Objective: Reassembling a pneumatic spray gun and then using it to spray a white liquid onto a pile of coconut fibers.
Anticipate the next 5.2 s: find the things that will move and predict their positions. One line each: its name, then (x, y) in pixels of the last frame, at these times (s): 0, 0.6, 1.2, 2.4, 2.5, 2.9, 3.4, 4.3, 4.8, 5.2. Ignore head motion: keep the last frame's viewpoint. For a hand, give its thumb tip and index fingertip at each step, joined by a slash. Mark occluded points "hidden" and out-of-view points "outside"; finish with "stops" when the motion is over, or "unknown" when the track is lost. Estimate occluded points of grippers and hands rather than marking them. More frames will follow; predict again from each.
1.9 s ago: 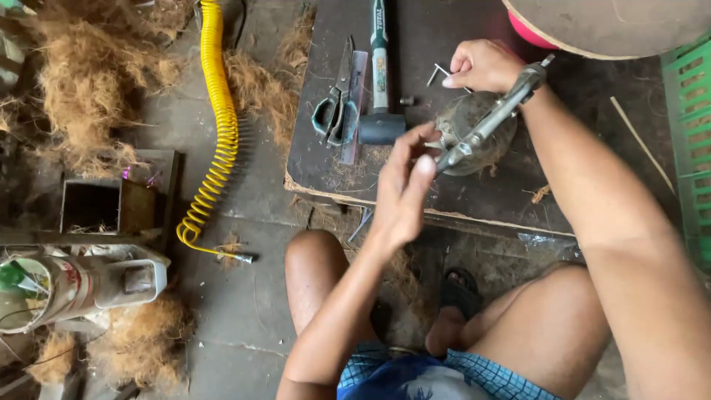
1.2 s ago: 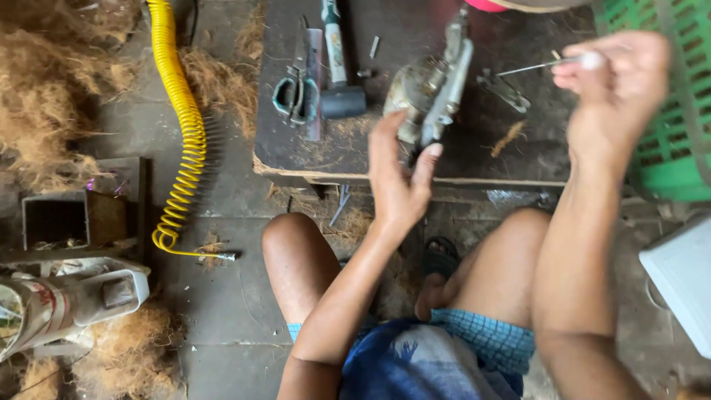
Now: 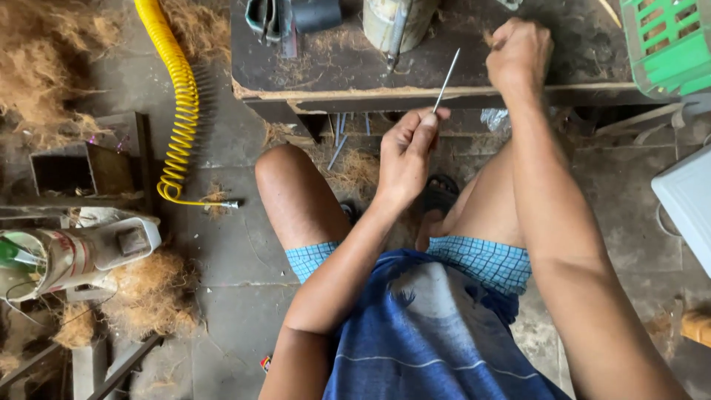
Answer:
thin metal needle rod: (446, 83) (449, 133) (438, 159) (441, 162) (451, 161) (438, 171) (420, 155) (428, 176) (395, 162) (377, 144)
small tuft of coconut fiber: (490, 39) (447, 131) (459, 158) (454, 163) (456, 162) (452, 171) (561, 91) (430, 177) (528, 124) (417, 160)
left hand: (430, 118)/(448, 117) (444, 136)/(449, 157) (426, 169)/(426, 167) (439, 166)/(423, 162) (446, 165)/(437, 157) (425, 176)/(414, 177) (398, 167)/(386, 170) (422, 178)/(414, 177) (372, 169)/(357, 180) (408, 169)/(410, 165)
right hand: (505, 50)/(490, 39) (457, 115)/(457, 123) (468, 145)/(478, 150) (467, 142)/(472, 158) (472, 141)/(475, 157) (456, 161)/(468, 164) (565, 96)/(582, 82) (447, 156)/(446, 167) (557, 109)/(552, 114) (430, 148)/(432, 146)

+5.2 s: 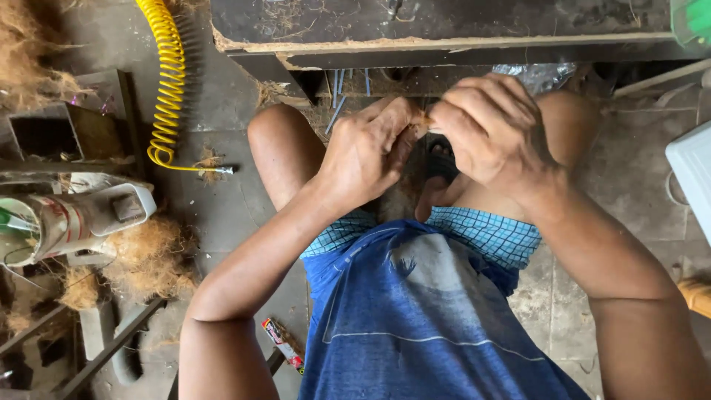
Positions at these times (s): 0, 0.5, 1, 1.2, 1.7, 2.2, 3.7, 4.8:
thin metal needle rod: (376, 103) (345, 70) (381, 42) (391, 41) (408, 73) (433, 77) (415, 74) (419, 89)
small tuft of coconut fiber: (422, 121) (592, 13) outside outside stops
left hand: (411, 132)/(413, 128) (327, 100)/(328, 113) (386, 43)/(385, 51) (400, 48)/(399, 52) (410, 62)/(407, 85) (243, 13)/(306, 21) (417, 99)/(402, 41) (402, 89)/(390, 50)
right hand: (437, 107)/(440, 106) (618, 27)/(609, 26) outside (425, 92)/(435, 60) (445, 96)/(437, 120) (468, 110)/(457, 136) (446, 117)/(439, 132) (445, 117)/(428, 128)

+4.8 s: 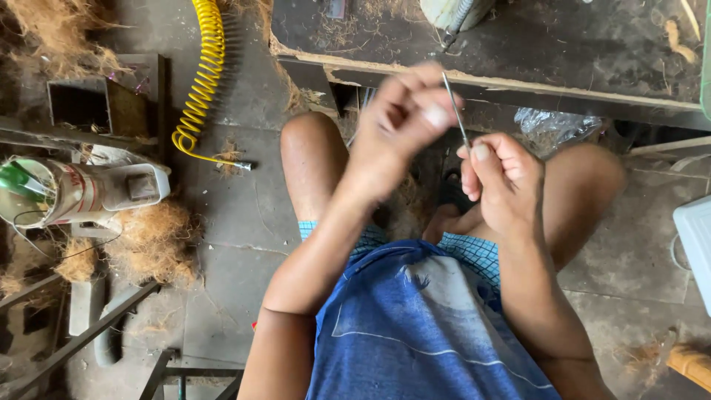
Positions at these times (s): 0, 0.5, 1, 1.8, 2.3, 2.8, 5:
metal spray gun with cup: (457, 14) (457, 14) (457, 14) (457, 14) outside (467, 2) outside
thin metal needle rod: (458, 117) (431, 135) (550, 75) (549, 118) (571, 34) (598, 18) outside
left hand: (450, 113)/(442, 77) (397, 75)/(397, 72) (481, 33)/(488, 7) (424, 24)/(405, 70) (515, 11)/outside (537, 7)/outside (540, 16)/outside
right hand: (478, 146)/(459, 153) (464, 162)/(453, 171) (569, 112)/(576, 115) (579, 134)/(574, 138) (600, 77)/(598, 82) (620, 38)/(611, 46) outside

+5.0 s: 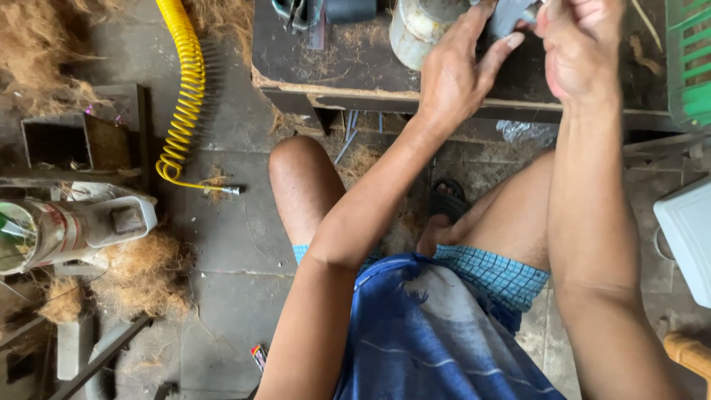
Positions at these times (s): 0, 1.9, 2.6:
metal spray gun with cup: (455, 24) outside outside
left hand: (517, 39)/(497, 1) (303, 116)/(310, 131) (297, 108)/(288, 81)

